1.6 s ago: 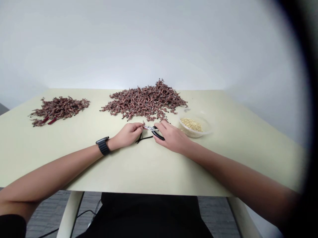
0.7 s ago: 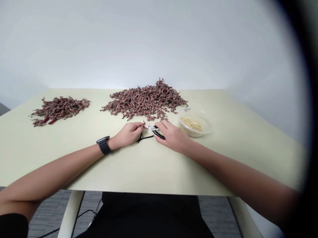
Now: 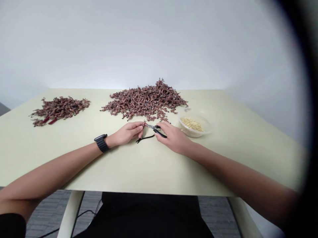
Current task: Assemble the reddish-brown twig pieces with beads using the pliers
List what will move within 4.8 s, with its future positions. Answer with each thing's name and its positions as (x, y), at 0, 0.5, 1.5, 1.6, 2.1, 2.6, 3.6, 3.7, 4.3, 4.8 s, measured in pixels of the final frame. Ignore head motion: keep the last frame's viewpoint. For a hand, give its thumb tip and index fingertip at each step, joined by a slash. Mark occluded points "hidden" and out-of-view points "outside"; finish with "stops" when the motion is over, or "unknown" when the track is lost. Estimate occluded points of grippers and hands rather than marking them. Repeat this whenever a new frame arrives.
left hand: (144, 127)/(143, 135) (144, 127)/(148, 124) (145, 122)/(143, 134) (144, 122)/(143, 135) (145, 127)/(146, 132) (144, 123)/(146, 128) (144, 122)/(148, 130) (144, 122)/(147, 131) (144, 124)/(147, 129) (144, 123)/(143, 136)

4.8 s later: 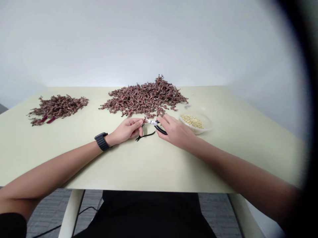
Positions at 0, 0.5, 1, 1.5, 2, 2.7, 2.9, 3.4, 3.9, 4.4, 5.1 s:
right hand: (160, 129)/(157, 121) (158, 131)/(157, 123) (158, 127)/(156, 132) (160, 130)/(158, 120) (160, 130)/(158, 121) (159, 127)/(156, 132) (160, 124)/(155, 132) (160, 130)/(157, 121) (160, 130)/(157, 122) (159, 125)/(155, 133) (159, 130)/(157, 121)

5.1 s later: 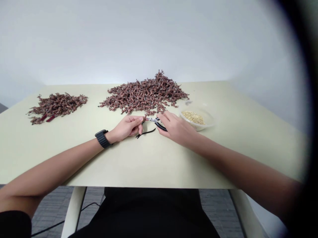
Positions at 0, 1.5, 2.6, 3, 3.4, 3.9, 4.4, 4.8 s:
left hand: (144, 118)/(142, 131) (144, 118)/(145, 125) (144, 118)/(144, 131) stops
right hand: (160, 127)/(157, 117) (158, 127)/(159, 122) (159, 127)/(157, 119) (159, 121)/(153, 131) (160, 127)/(158, 118) (159, 126)/(157, 117) (157, 127)/(158, 128) (160, 127)/(158, 118)

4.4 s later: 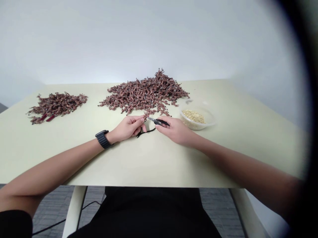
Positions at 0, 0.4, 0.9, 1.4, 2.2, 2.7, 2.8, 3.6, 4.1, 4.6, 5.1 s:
right hand: (157, 126)/(158, 127) (160, 127)/(158, 117) (160, 126)/(158, 117) (157, 127)/(159, 128) (160, 127)/(157, 117) (161, 125)/(157, 118) (161, 125)/(157, 118) (159, 120)/(156, 129) (161, 126)/(158, 117) stops

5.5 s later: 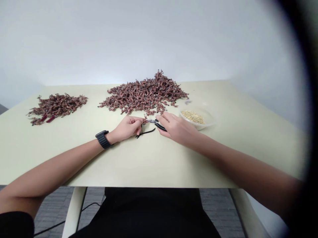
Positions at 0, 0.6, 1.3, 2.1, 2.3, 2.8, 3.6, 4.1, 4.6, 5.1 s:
left hand: (144, 120)/(142, 132) (146, 121)/(145, 132) (147, 122)/(145, 131) (142, 117)/(141, 120) (142, 118)/(142, 121) (143, 118)/(143, 123) (145, 122)/(149, 122) (146, 123)/(151, 121) (145, 122)/(148, 124) (146, 123)/(149, 125)
right hand: (161, 128)/(157, 120) (157, 128)/(160, 128) (156, 124)/(156, 129) (159, 128)/(157, 116) (158, 130)/(155, 119) (156, 132)/(152, 124) (157, 129)/(155, 128) (158, 125)/(155, 132) (160, 128)/(156, 119) (160, 128)/(157, 119)

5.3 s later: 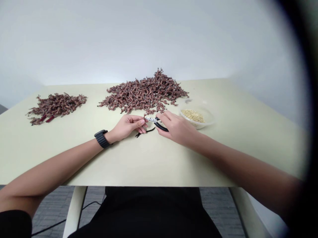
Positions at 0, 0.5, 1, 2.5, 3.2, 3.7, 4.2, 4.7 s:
black-handled round-nose pliers: (158, 123) (158, 123) (157, 124) (158, 122) (158, 126) (160, 129) stops
left hand: (146, 122)/(148, 125) (146, 122)/(148, 126) (146, 125)/(149, 126) (92, 98)/(86, 94) (115, 110)/(115, 110) (117, 114)/(117, 113) (119, 113)/(117, 113) (119, 112)/(117, 113)
right hand: (160, 127)/(157, 118) (160, 127)/(157, 118) (157, 127)/(156, 131) (158, 127)/(158, 125) (157, 129)/(157, 122) (156, 132)/(155, 120) stops

